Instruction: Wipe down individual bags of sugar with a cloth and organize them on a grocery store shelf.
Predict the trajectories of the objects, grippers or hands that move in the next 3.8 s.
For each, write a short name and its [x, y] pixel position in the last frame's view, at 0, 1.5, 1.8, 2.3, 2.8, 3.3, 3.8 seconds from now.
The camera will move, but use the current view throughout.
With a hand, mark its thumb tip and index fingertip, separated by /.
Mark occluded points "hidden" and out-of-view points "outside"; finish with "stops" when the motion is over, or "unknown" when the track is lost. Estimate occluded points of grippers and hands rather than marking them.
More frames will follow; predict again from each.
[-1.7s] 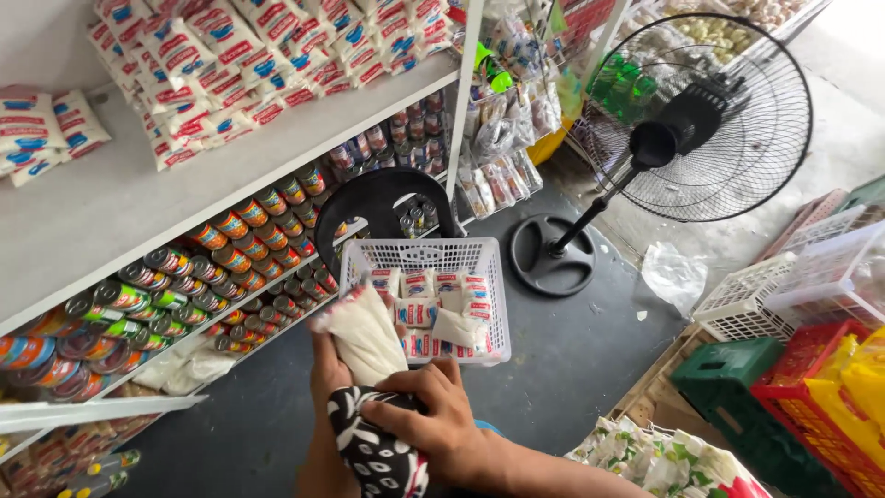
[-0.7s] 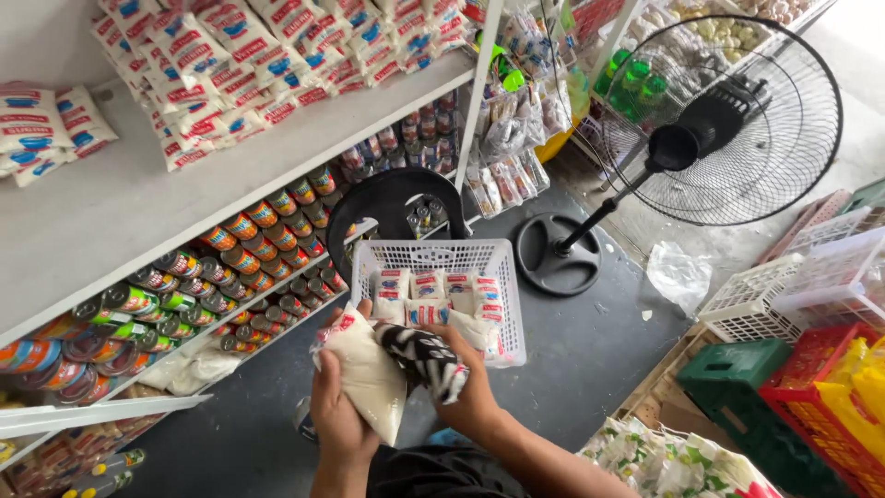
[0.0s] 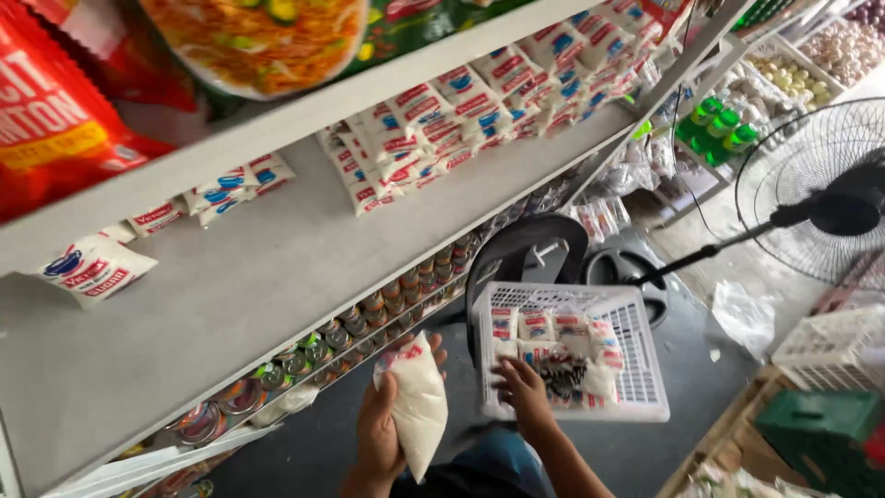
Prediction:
small white sugar bag: [416, 401] [383, 316] [373, 311] [379, 326] [400, 303] [414, 236] [384, 110]
left hand: [384, 371]/[413, 338] [348, 278]/[351, 280] [339, 263]/[336, 264] [370, 279]/[367, 277] [379, 278]/[382, 275] [399, 279]/[345, 216] [382, 145]/[343, 90]
right hand: [507, 364]/[499, 359] [400, 367]/[397, 292] [380, 354]/[378, 298] [387, 365]/[381, 317] [373, 357]/[434, 302] [381, 285]/[442, 251] [386, 167]/[410, 104]

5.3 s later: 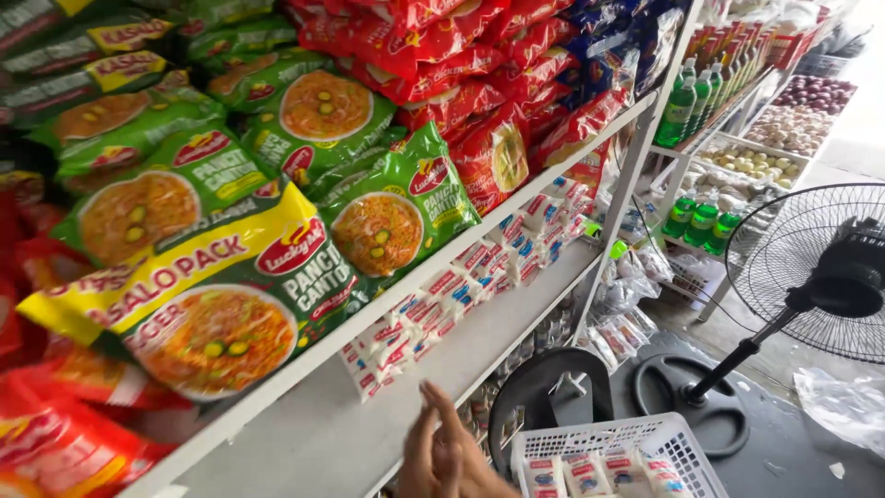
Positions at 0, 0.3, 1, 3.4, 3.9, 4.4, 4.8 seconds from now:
black and white patterned cloth: outside outside outside hidden [630, 481] [692, 431] [723, 407]
small white sugar bag: outside outside outside [642, 473] outside [595, 411] [622, 447]
left hand: [451, 452]/[431, 416] outside/[491, 489] outside unknown

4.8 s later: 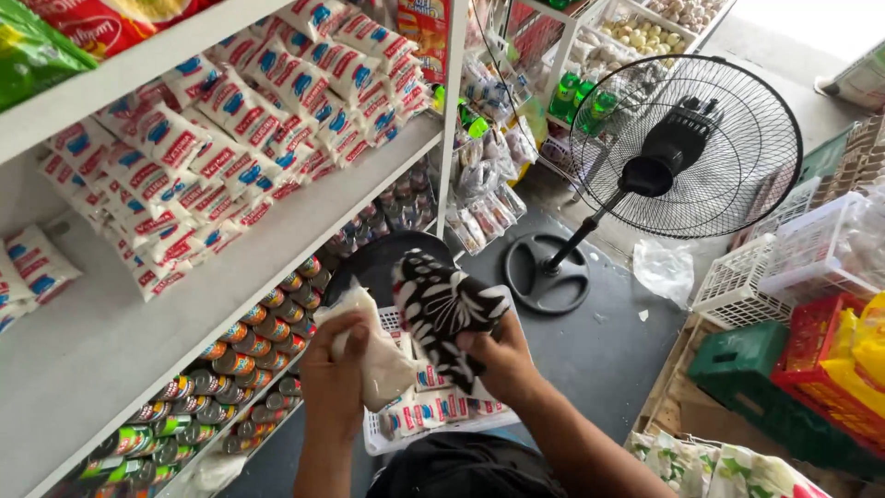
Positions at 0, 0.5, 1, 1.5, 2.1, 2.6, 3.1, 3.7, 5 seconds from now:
black and white patterned cloth: [445, 313] [426, 362] [435, 351] [399, 344] [349, 411] [380, 365] [385, 325] [455, 387] [533, 375]
small white sugar bag: [371, 349] [344, 352] [376, 368] [368, 351] [339, 358] [371, 378] [374, 365] [399, 352] [481, 419]
left hand: [357, 328]/[360, 318] [331, 330]/[338, 326] [380, 351]/[379, 344] [368, 334]/[337, 295] [326, 356]/[361, 322] [345, 338]/[373, 321] [344, 330]/[364, 309] [355, 339]/[368, 318] [407, 376]/[415, 350]
right hand: [455, 339]/[445, 301] [458, 352]/[438, 326] [458, 363]/[437, 324] [406, 384]/[407, 296] [397, 416]/[363, 388] [412, 376]/[380, 333] [398, 340]/[384, 289] [464, 419]/[422, 387] [465, 385]/[452, 351]

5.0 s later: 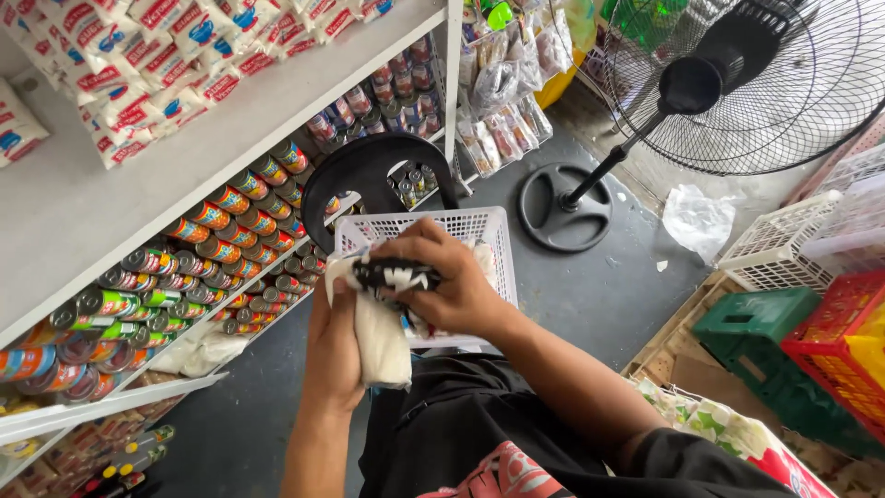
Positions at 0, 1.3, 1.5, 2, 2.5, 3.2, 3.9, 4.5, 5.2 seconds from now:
black and white patterned cloth: [396, 277] [412, 240] [428, 263] [393, 352] [419, 251] [402, 285] [433, 262] [460, 328] [415, 250]
small white sugar bag: [376, 329] [373, 308] [377, 284] [339, 286] [375, 316] [371, 316] [372, 304] [372, 298] [387, 313]
left hand: [336, 280]/[357, 258] [338, 273]/[374, 261] [338, 283]/[370, 263] [262, 280]/[339, 227] [324, 284]/[382, 262] [332, 289]/[371, 269] [399, 341]/[349, 260] [399, 326]/[361, 263] [418, 351]/[355, 273]
right hand: [387, 297]/[375, 258] [401, 256]/[402, 218] [420, 262]/[420, 230] [405, 360]/[377, 322] [421, 268]/[409, 228] [403, 301]/[385, 259] [420, 258]/[404, 227] [460, 347]/[429, 301] [405, 255]/[401, 217]

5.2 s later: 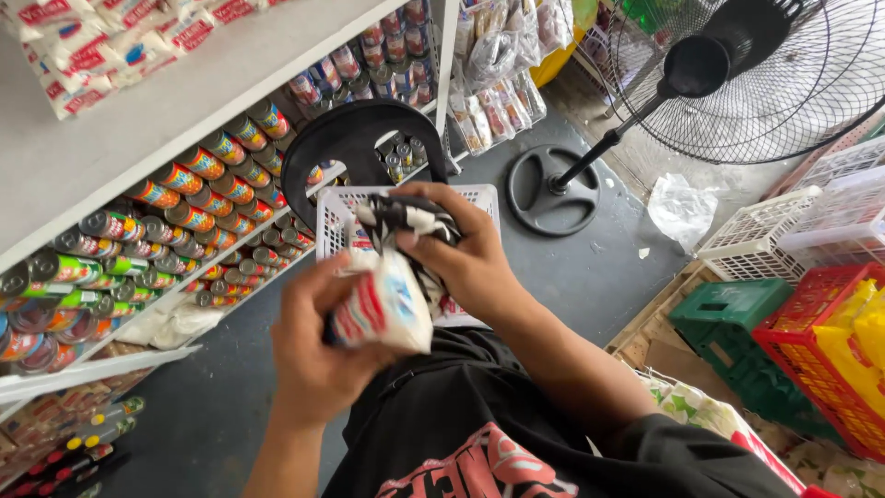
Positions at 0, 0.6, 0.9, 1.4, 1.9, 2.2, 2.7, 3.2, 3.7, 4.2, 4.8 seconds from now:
black and white patterned cloth: [411, 235] [418, 235] [421, 222] [418, 269] [428, 258] [413, 240] [431, 275] [416, 194] [372, 342] [269, 282] [286, 382]
small white sugar bag: [379, 304] [371, 281] [395, 289] [398, 267] [401, 279] [396, 264] [391, 235] [393, 257] [341, 290] [309, 319] [266, 294]
left hand: [411, 347]/[345, 258] [334, 251]/[381, 237] [357, 237]/[412, 227] [385, 229]/[415, 227] [377, 257]/[404, 233] [357, 222]/[397, 211] [346, 197]/[395, 198] [349, 235]/[387, 214] [286, 261]/[333, 228] [255, 266]/[309, 253] [215, 269]/[260, 254]
right hand: [400, 240]/[397, 198] [410, 236]/[405, 191] [412, 232]/[410, 184] [416, 282]/[408, 234] [420, 266]/[412, 218] [411, 247]/[403, 204] [435, 288]/[409, 245] [409, 195]/[405, 156] [387, 350]/[341, 315] [277, 304]/[245, 257] [292, 393]/[269, 360]

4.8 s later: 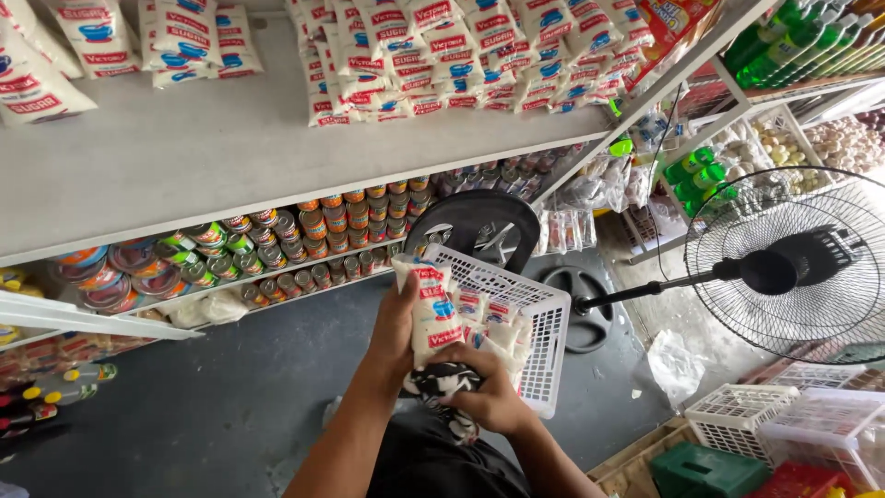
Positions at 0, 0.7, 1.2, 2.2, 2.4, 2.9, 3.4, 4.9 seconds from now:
black and white patterned cloth: [445, 391] [487, 330] hidden hidden hidden hidden hidden hidden
small white sugar bag: [433, 310] [377, 339] [359, 288] [290, 213] [276, 161] [261, 4] outside hidden
left hand: [408, 276]/[433, 275] [346, 296]/[390, 298] [333, 255]/[358, 249] [280, 200]/[268, 166] [279, 164]/[244, 122] [273, 25]/outside outside [354, 89]/[353, 55]
right hand: [448, 403]/[434, 368] [491, 327]/[495, 325] [365, 320]/[372, 294] [297, 243]/[304, 194] [291, 190]/[311, 144] [285, 35]/outside outside [348, 88]/[347, 74]

